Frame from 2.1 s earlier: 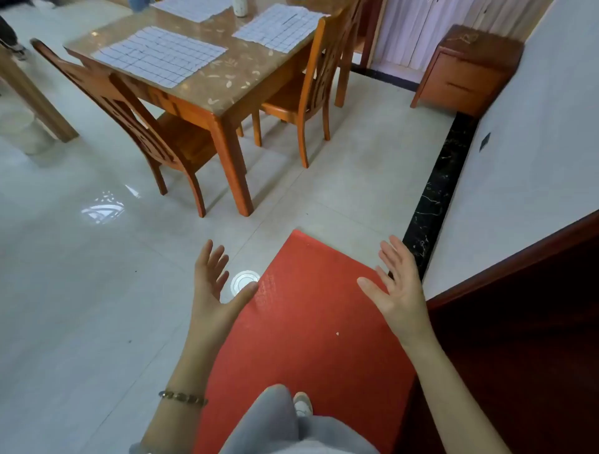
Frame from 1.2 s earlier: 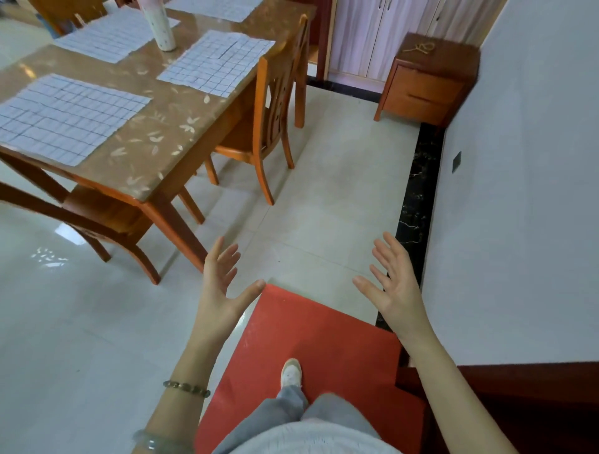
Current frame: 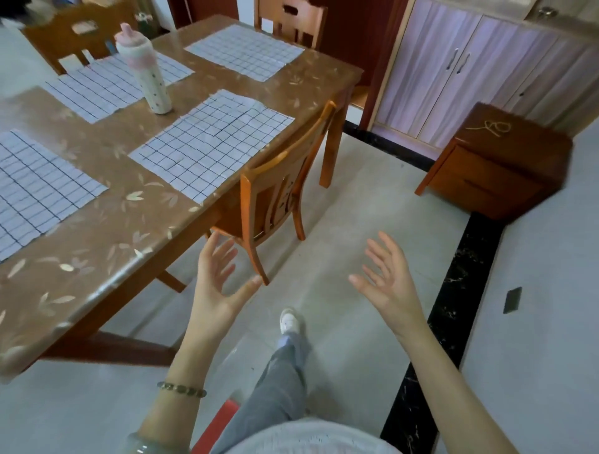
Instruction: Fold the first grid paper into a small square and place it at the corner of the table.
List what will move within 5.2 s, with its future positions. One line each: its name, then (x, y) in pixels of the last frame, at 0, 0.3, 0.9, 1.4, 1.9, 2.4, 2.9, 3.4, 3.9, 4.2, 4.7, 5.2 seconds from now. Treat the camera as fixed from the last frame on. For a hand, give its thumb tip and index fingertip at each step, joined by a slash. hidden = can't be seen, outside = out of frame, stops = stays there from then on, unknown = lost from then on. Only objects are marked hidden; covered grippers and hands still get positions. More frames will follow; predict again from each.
white grid paper: (213, 143) (213, 143) (213, 143) (213, 143) (213, 143) (222, 150) (224, 160) (209, 131) (214, 127) (218, 139) (219, 145) (221, 153)
left hand: (263, 273)/(220, 227) (263, 174)/(223, 135) (246, 98)/(211, 81) (233, 85)/(193, 80) (209, 88)/(171, 87) (147, 140)/(137, 147) (142, 152)/(134, 151) (129, 121)/(127, 124) (164, 147)/(166, 139) (176, 167)/(178, 161) (199, 132)/(189, 133) (184, 143)/(165, 144)
right hand: (349, 278)/(374, 231) (330, 180)/(350, 143) (291, 87)/(297, 62) (269, 73)/(261, 53) (249, 75)/(238, 57) (230, 86)/(223, 81) (227, 97)/(219, 93) (223, 73)/(222, 72) (265, 88)/(257, 87) (269, 99)/(263, 101) (211, 114)/(201, 111) (234, 109)/(232, 110)

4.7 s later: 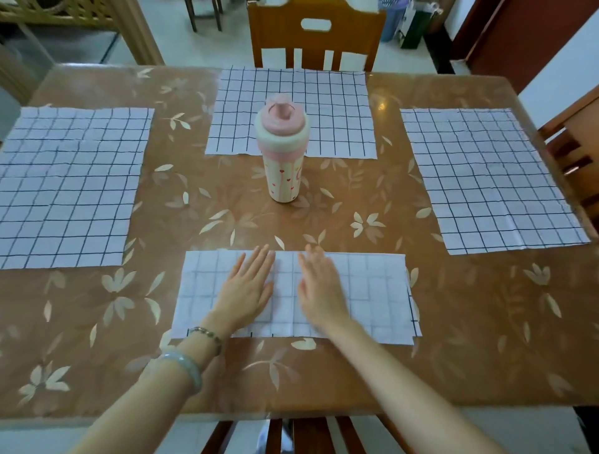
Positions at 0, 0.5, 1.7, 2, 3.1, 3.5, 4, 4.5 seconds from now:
white grid paper: (296, 295) (295, 297) (292, 294) (297, 295) (268, 320) (315, 319) (324, 322) (328, 321)
left hand: (269, 283)/(266, 261) (243, 275)/(230, 249) (209, 284)/(182, 268) (206, 293)/(179, 286) (167, 316)/(172, 306) (305, 302)/(314, 297) (389, 319)/(369, 321) (307, 323)/(285, 294)
right hand: (304, 276)/(303, 251) (356, 273)/(362, 257) (369, 272)/(379, 255) (297, 291)/(298, 270) (262, 330)/(264, 292) (328, 292)/(331, 276) (371, 293)/(362, 305) (378, 315)/(387, 296)

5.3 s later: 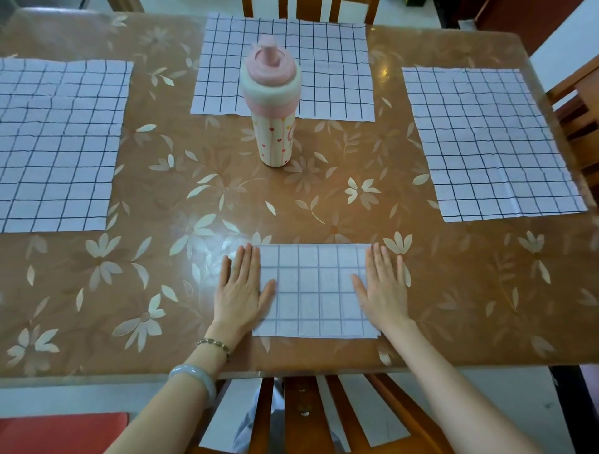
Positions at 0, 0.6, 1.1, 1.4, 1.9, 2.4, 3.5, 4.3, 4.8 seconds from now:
white grid paper: (315, 290) (314, 290) (315, 289) (316, 290) (278, 293) (255, 295) (290, 295) stops
left hand: (271, 277)/(250, 249) (287, 291)/(265, 263) (274, 285)/(254, 271) (276, 276)/(261, 274) (230, 290)/(228, 288) (200, 313)/(199, 281) (318, 303)/(304, 279) (272, 300)/(251, 264) (267, 328)/(259, 300)
right hand: (356, 272)/(372, 248) (349, 285)/(356, 261) (317, 289)/(316, 264) (316, 298)/(317, 261) (280, 302)/(279, 263) (259, 307)/(260, 266) (316, 286)/(316, 283) (304, 284)/(322, 254) (304, 318)/(316, 284)

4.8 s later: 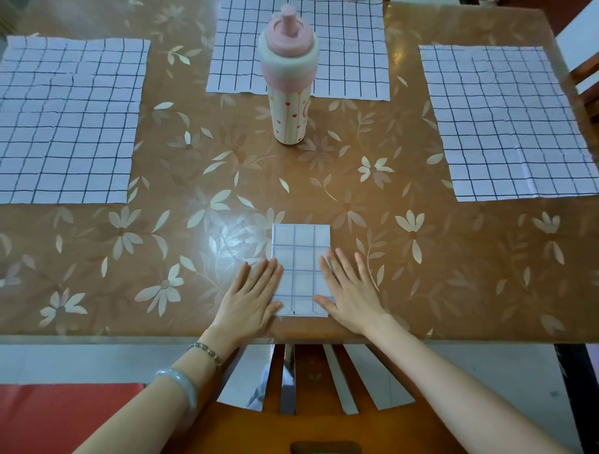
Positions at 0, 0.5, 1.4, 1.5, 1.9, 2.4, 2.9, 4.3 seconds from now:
white grid paper: (300, 270) (303, 270) (289, 272) (277, 267) (157, 321) outside outside outside
left hand: (280, 298)/(272, 273) (293, 262)/(266, 234) (264, 305)/(258, 291) (245, 299)/(240, 285) (104, 360)/(107, 350) outside outside outside
right hand: (316, 291)/(327, 260) (323, 231)/(323, 207) (316, 239)/(315, 237) (309, 237)/(309, 234) (201, 286)/(213, 279) outside outside outside

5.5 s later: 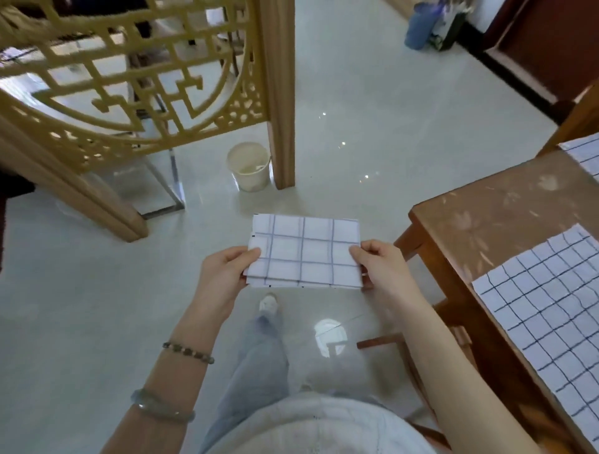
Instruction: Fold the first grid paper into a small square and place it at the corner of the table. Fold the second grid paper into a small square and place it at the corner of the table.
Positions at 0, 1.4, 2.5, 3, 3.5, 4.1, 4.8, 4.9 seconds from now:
white grid paper: (304, 251) (477, 79) (585, 142) (575, 183) (583, 176) (566, 187) (573, 190) (573, 190)
left hand: (259, 252)/(265, 254) (450, 64)/(451, 65) (563, 123)/(554, 125) (555, 164)/(544, 161) (573, 169)/(583, 173) (546, 180)/(550, 183) outside outside
right hand: (352, 248)/(349, 258) (507, 98)/(499, 98) outside outside outside (583, 181)/(595, 201) outside outside

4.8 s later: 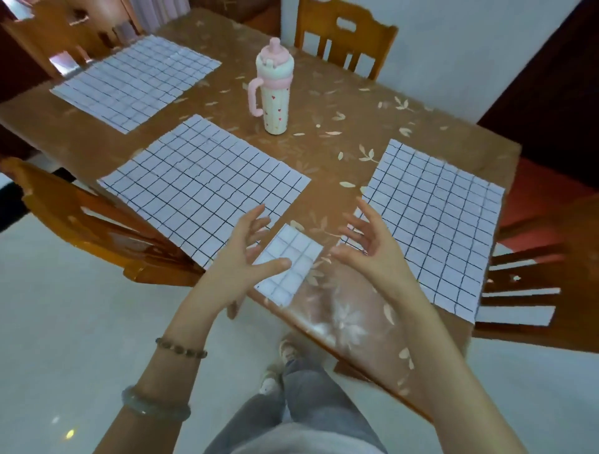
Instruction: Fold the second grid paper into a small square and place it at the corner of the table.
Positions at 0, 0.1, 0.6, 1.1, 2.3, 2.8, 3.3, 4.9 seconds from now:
white grid paper: (431, 225) (431, 225) (431, 225) (431, 225) (431, 225) (431, 225) (431, 225) (410, 240)
left hand: (292, 263)/(267, 205) (315, 277)/(289, 207) (521, 417)/(491, 294) outside outside outside outside (349, 244)/(339, 242)
right hand: (328, 251)/(353, 198) (357, 267)/(397, 212) (559, 413)/outside outside outside outside outside (402, 149)/(401, 148)

